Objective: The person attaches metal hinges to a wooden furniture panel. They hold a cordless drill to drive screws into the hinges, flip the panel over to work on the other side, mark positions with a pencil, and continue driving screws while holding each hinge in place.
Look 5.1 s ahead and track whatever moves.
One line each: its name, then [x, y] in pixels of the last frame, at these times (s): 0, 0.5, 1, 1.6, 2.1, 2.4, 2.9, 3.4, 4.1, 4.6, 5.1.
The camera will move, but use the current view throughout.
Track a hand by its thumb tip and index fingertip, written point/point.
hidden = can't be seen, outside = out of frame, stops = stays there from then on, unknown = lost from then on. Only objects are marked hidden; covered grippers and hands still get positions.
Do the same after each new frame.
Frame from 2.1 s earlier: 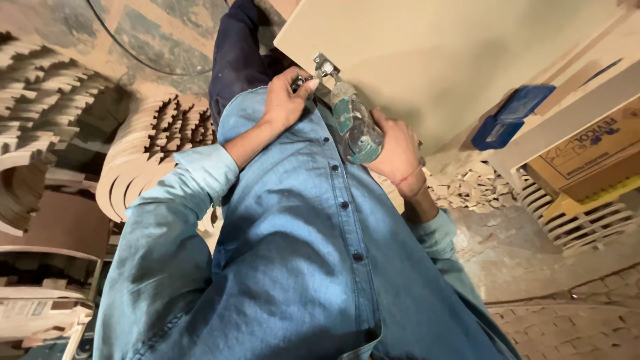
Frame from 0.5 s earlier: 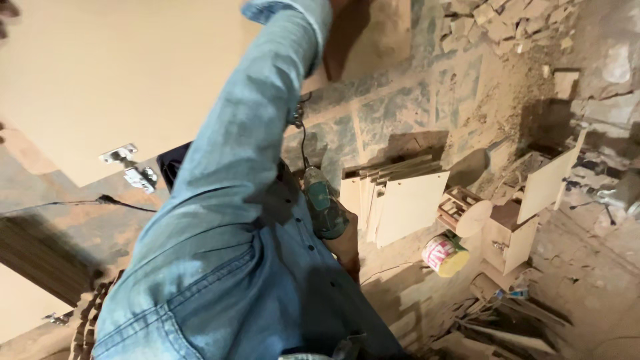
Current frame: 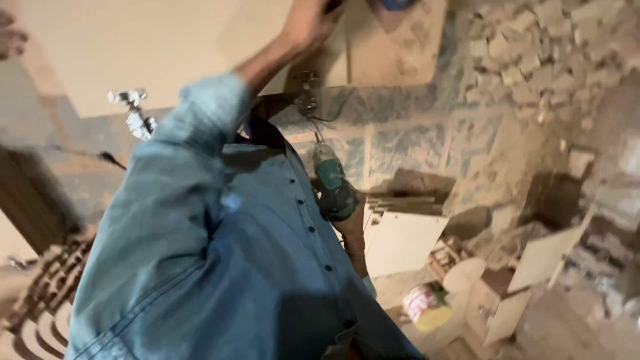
teal and grey power drill: [332, 180] [245, 165] [166, 158] [134, 124] [96, 122] [42, 115] outside outside outside [370, 85] [396, 33]
right hand: [319, 201]/[330, 181] [267, 181]/[265, 168] [219, 175]/[206, 143] [186, 153]/[191, 119] [157, 152]/[157, 127] [120, 142]/[115, 127] [130, 129]/[125, 113] [112, 129]/[101, 111] [91, 171]/[94, 143] [356, 113]/[379, 87] [375, 70]/[403, 42]

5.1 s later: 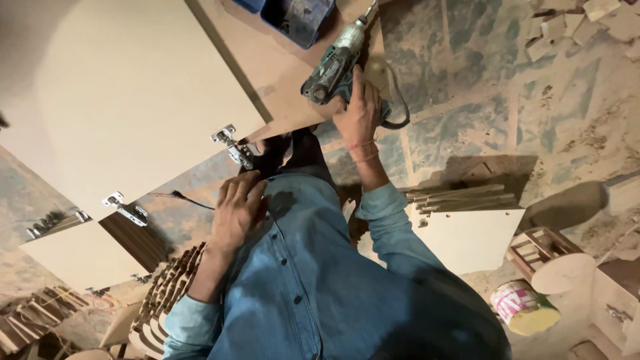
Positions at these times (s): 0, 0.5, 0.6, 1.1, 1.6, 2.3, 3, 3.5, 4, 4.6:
teal and grey power drill: [336, 68] [326, 91] stops
beige wooden panel with two round holes: [472, 239] [472, 239] [472, 239] [472, 239] [484, 248] [472, 253] [298, 229] [292, 280] outside [141, 198]
left hand: [265, 202]/[264, 180] [273, 205]/[277, 190] [275, 206]/[283, 194] [338, 218]/[347, 208] [335, 220]/[330, 210] [351, 215]/[348, 207] [237, 229]/[243, 218] [260, 280]/[252, 279] outside [166, 246]/[159, 242]
right hand: [340, 101]/[357, 67] [335, 145]/[359, 124] [332, 170]/[357, 155] [406, 218]/[413, 218] [436, 208]/[461, 222] [422, 257]/[438, 255] [369, 270]/[355, 252] [377, 263]/[352, 256] [320, 336]/[301, 350] [279, 244]/[255, 249]

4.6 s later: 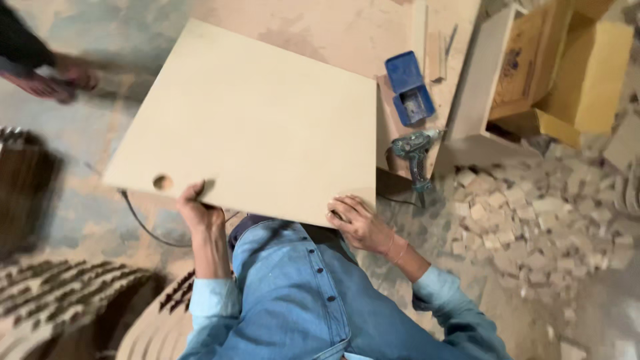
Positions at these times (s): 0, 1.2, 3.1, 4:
beige wooden panel with two round holes: [260, 125] [272, 97] [266, 115] [266, 115]
silver metal cabinet hinge: hidden hidden [287, 25] [334, 147]
left hand: [198, 186]/[196, 178] [233, 147]/[203, 144] [284, 11]/[286, 15] [322, 152]/[320, 154]
right hand: [344, 225]/[328, 214] [396, 108]/[392, 104] [389, 175]/[391, 174] [439, 118]/[440, 123]

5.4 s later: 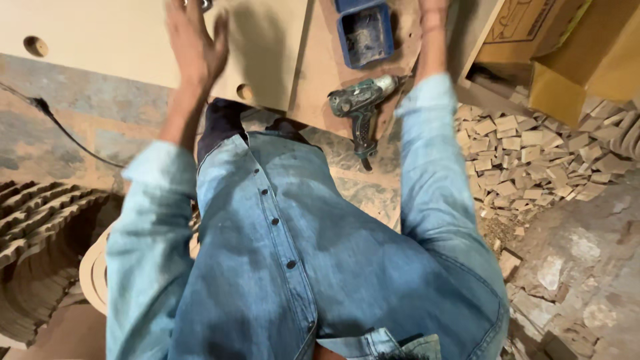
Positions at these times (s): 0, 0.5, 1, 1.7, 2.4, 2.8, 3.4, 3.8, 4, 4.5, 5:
silver metal cabinet hinge: [203, 4] [203, 4] [203, 4] [203, 4] [203, 4] [203, 4] [203, 4] [203, 4] [203, 4] [252, 84] [252, 81]
wooden marking guide strip: hidden [242, 85] [250, 91] [253, 79] [180, 64] [144, 53] [85, 36] [127, 56] [330, 12] outside outside
dark pencil: hidden hidden hidden [257, 64] [247, 4] outside [90, 10] [175, 39] [352, 40] [398, 1] outside

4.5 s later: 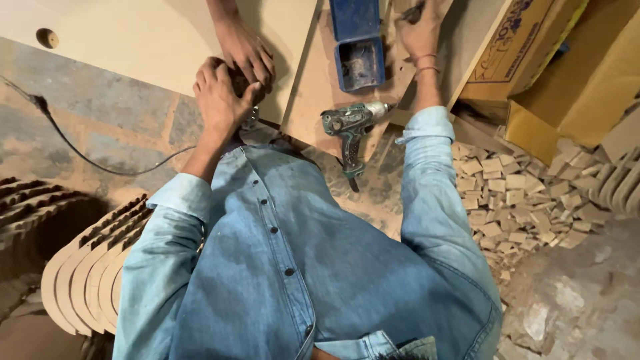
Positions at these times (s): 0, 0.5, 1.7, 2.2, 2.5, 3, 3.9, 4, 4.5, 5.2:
teal and grey power drill: [350, 122] [350, 122] [363, 139] [300, 179] [277, 167] [266, 160] [268, 152] [267, 151] [271, 152] [278, 154]
silver metal cabinet hinge: [247, 105] [247, 102] [245, 114] [249, 116] [253, 118] [252, 117] [253, 115] stops
wooden marking guide strip: [370, 42] [407, 37] hidden hidden hidden hidden hidden hidden hidden hidden
dark pencil: [388, 46] [425, 23] hidden hidden hidden hidden hidden hidden hidden hidden
left hand: [255, 85]/[227, 65] [251, 118]/[235, 105] [247, 119]/[245, 124] [251, 128]/[249, 133] [256, 132]/[253, 136] stops

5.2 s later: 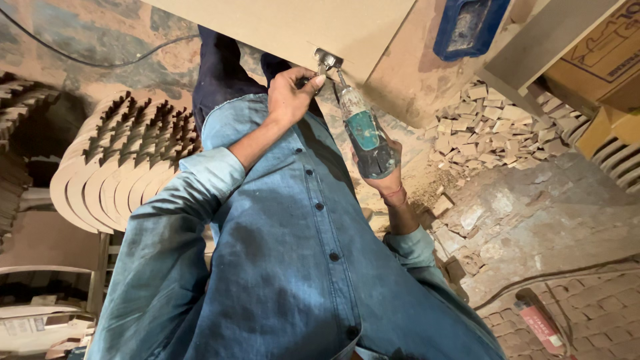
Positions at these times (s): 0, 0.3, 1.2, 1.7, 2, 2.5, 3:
teal and grey power drill: [365, 132] [366, 132] [368, 130] [369, 129] [369, 127] [365, 114] [365, 109]
right hand: [358, 151]/[358, 138] [353, 151]/[357, 142] [353, 149]/[360, 140] [367, 147]/[361, 138] [384, 136]/[367, 133] [356, 138]/[360, 119] [361, 139]/[372, 106]

